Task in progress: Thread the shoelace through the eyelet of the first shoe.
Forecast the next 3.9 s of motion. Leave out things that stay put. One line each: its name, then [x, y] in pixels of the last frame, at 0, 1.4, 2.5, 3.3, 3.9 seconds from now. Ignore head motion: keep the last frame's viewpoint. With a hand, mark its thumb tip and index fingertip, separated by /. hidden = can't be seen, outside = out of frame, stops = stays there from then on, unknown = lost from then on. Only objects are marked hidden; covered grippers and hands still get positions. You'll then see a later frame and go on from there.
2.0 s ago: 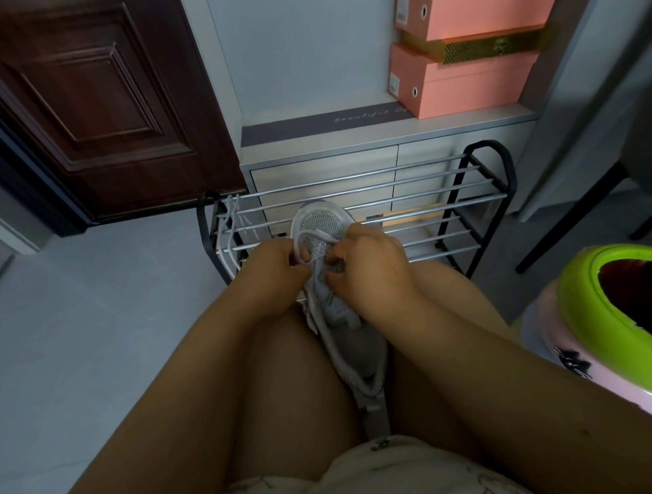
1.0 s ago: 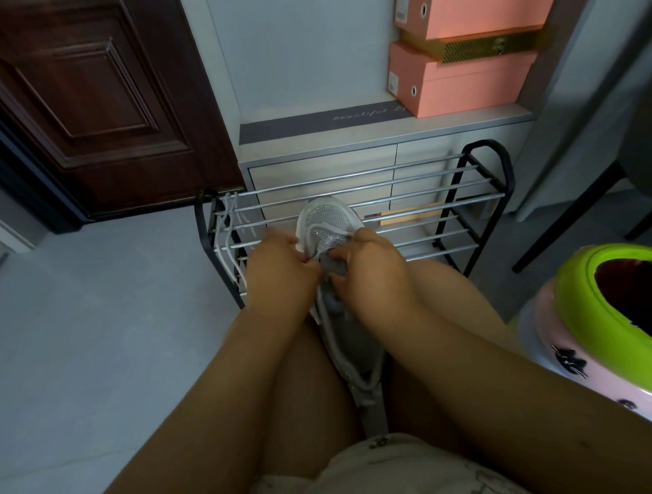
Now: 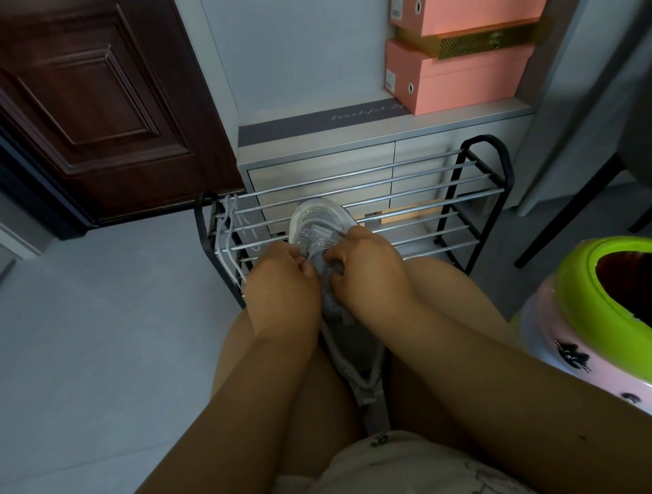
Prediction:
gray shoelace: [314, 255] [316, 257] [316, 261] [338, 268] [332, 267]
left hand: [300, 255]/[297, 248] [297, 263]/[310, 264] [309, 257]/[312, 255] [330, 272]/[346, 273] [335, 276]/[343, 262]
right hand: [332, 262]/[326, 254] [325, 258]/[319, 250] [325, 260]/[325, 255] [339, 278]/[350, 292] [325, 276]/[327, 276]

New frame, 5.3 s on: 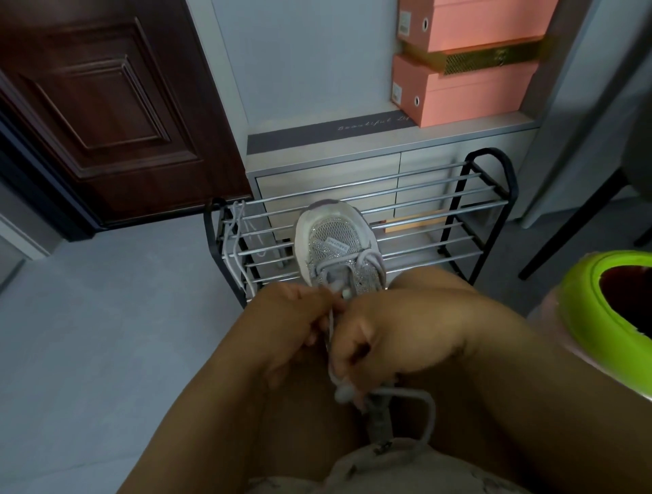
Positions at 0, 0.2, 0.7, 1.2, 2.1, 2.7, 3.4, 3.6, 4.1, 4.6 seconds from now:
gray mesh sneaker: [344, 280] [346, 293] [350, 302] [368, 302] [356, 301] [358, 338] [355, 306] [355, 302] [349, 302] [352, 313]
gray shoelace: [332, 331] [341, 308] [334, 328] [362, 310] [353, 330] [359, 333] [346, 309] [345, 313] [352, 318] [357, 311]
left hand: [339, 276]/[347, 320] [332, 296]/[340, 328] [327, 322]/[309, 364] [361, 262]/[351, 288] [355, 311]/[360, 329] [357, 287]/[367, 301] [343, 291]/[352, 306] [343, 308]/[350, 327] [362, 340]/[361, 368] [355, 271]/[357, 295]
right hand: [342, 385]/[346, 396] [344, 314]/[358, 339] [366, 291]/[378, 286] [388, 296]/[382, 286] [378, 295]/[371, 291] [335, 323]/[367, 335] [360, 292]/[380, 288] [368, 283]/[381, 285] [348, 271]/[362, 294] [348, 297]/[358, 308]

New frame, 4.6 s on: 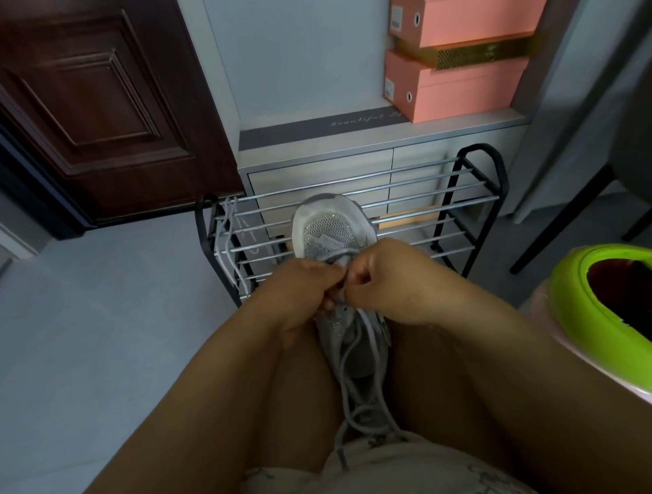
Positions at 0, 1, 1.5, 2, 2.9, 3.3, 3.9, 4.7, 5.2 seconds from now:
gray mesh sneaker: [344, 308] [347, 294] [345, 291] [342, 292] [349, 279] stops
gray shoelace: [348, 306] [329, 287] [331, 275] [331, 267] [332, 268] [335, 260] [338, 258] [335, 260] [362, 255]
left hand: [347, 266]/[348, 289] [331, 266]/[337, 285] [334, 265]/[339, 284] [334, 263]/[338, 281] [375, 164]/[364, 181] [337, 141]/[339, 160] [347, 129]/[341, 154] [323, 148]/[311, 141] [365, 258]/[335, 282]
right hand: [339, 291]/[350, 302] [381, 250]/[388, 246] [374, 191]/[372, 173] [376, 196]/[369, 171] [384, 173]/[386, 180] [422, 201]/[430, 201] [410, 182]/[409, 196] [425, 193]/[423, 203] [415, 188]/[407, 191]

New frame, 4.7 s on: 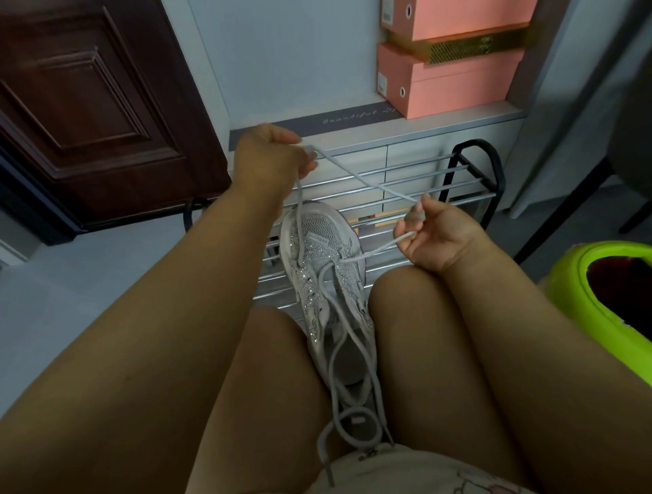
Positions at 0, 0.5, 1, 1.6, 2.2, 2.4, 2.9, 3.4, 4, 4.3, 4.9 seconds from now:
gray mesh sneaker: [333, 297] [333, 297] [333, 297] [338, 305] [335, 308] [344, 306] [338, 304] [334, 309] stops
gray shoelace: [328, 267] [355, 263] [349, 263] [329, 306] [310, 321] [332, 327] [320, 331] [312, 298] [309, 285] [307, 286] [341, 266]
left hand: [312, 151]/[299, 144] [358, 266]/[327, 293] [330, 272]/[316, 263] [330, 290]/[324, 299] [323, 277]/[314, 295] [342, 269]/[325, 259] [337, 323]/[324, 336] [323, 253]/[314, 261] [244, 206]/[230, 224] [254, 201]/[244, 215] [346, 267]/[332, 265]
right hand: [420, 194]/[418, 206] [409, 190]/[401, 194] [392, 199]/[410, 224] [345, 274]/[355, 279] [354, 274]/[358, 273] [355, 274]/[358, 271] [357, 269]/[359, 270] [336, 239]/[354, 255] [373, 194]/[386, 183] [359, 200]/[376, 189] [373, 192]/[389, 185]

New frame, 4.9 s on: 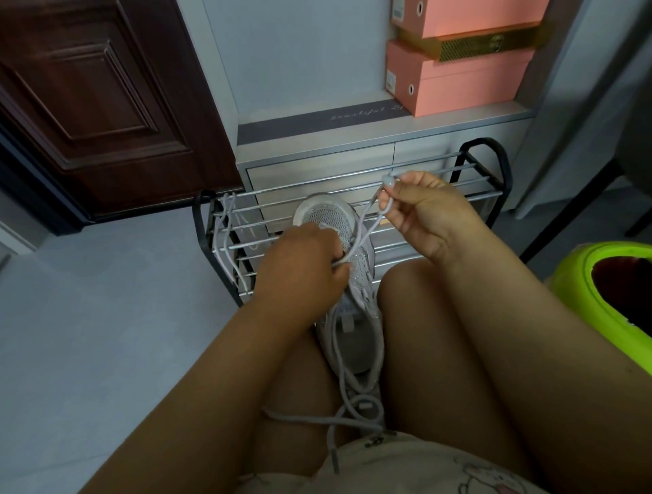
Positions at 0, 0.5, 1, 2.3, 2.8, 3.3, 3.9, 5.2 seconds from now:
gray shoelace: [348, 257] [339, 262] [313, 255] [293, 289] [256, 286] [367, 256] [365, 348] [346, 330]
left hand: [353, 258]/[340, 256] [340, 269]/[321, 275] [292, 265]/[282, 265] [310, 257]/[319, 246] [284, 181]/[300, 161] [295, 164]/[322, 165] [331, 264]/[347, 271] [311, 253]/[297, 273]
right hand: [382, 186]/[398, 178] [391, 181]/[396, 181] [391, 202]/[391, 197] [325, 346]/[331, 345] [343, 272]/[302, 263] [366, 266]/[357, 277] [506, 421]/[499, 421] [399, 421]/[406, 416]

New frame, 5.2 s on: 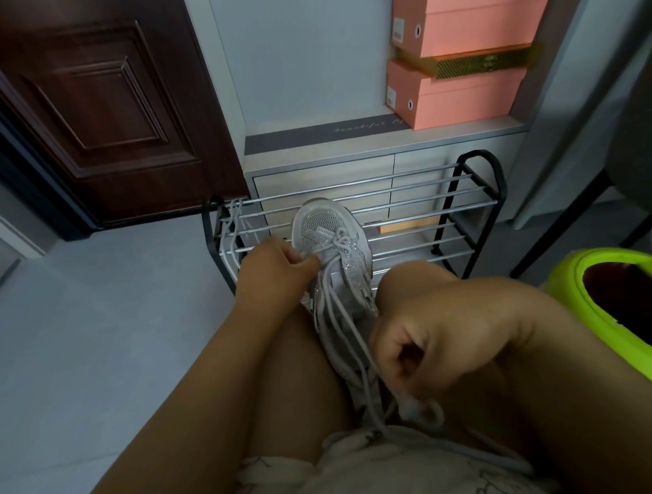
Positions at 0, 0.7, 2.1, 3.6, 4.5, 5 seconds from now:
gray shoelace: [346, 321] [336, 301] [339, 297] [327, 322] [342, 346] [350, 312]
left hand: [315, 253]/[302, 270] [305, 235]/[307, 248] [299, 224]/[301, 230] [315, 216]/[323, 233] [332, 252]/[327, 254] [320, 249]/[326, 250]
right hand: [395, 400]/[401, 395] [351, 238]/[356, 238] [365, 214]/[374, 228] [322, 314]/[325, 317] [352, 356]/[324, 339] [351, 264]/[358, 254]

